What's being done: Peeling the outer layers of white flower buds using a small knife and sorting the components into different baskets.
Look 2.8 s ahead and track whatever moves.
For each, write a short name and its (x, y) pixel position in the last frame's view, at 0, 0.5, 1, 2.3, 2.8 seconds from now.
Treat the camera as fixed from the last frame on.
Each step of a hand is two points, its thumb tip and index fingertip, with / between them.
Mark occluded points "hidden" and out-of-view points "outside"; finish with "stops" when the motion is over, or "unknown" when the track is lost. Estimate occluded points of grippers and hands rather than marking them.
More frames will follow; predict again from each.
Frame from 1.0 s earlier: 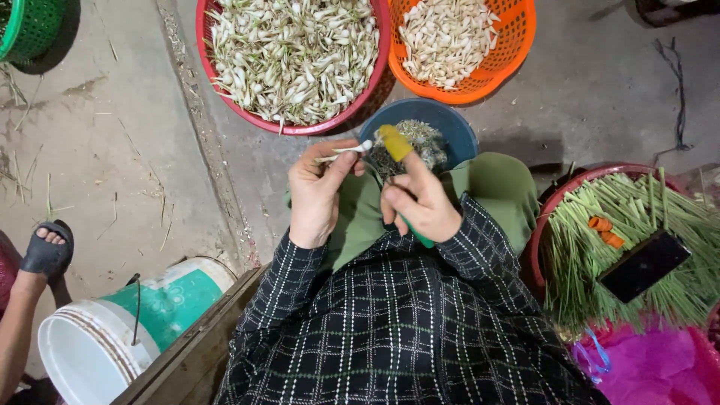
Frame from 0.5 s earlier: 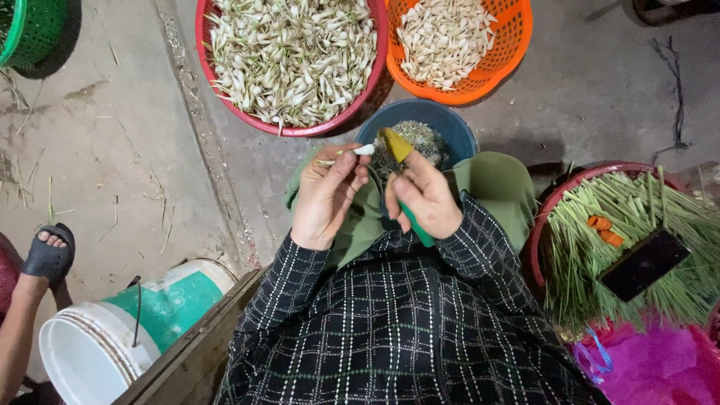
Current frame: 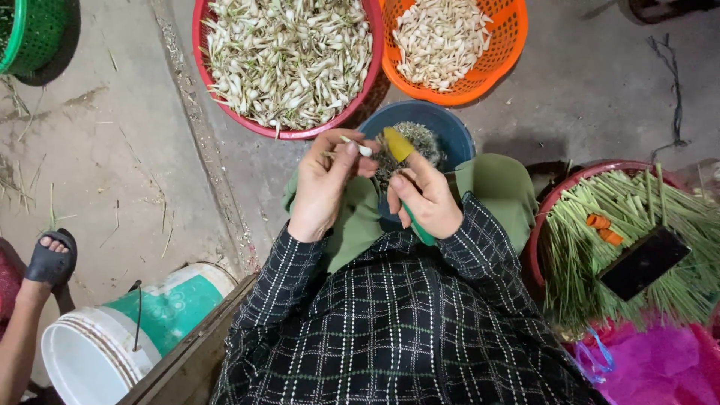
small green-handled knife: (406, 207) (428, 188) (451, 168) (416, 203) (416, 202)
white flower bud with stem: (361, 149) (397, 123) (434, 97) hidden hidden
left hand: (354, 143)/(360, 137) (406, 147)/(409, 151) (434, 70)/(424, 28) (387, 153)/(381, 144) (384, 155)/(380, 153)
right hand: (397, 180)/(387, 145) (430, 164)/(438, 128) (453, 160)/(453, 119) (410, 185)/(398, 146) (406, 185)/(398, 144)

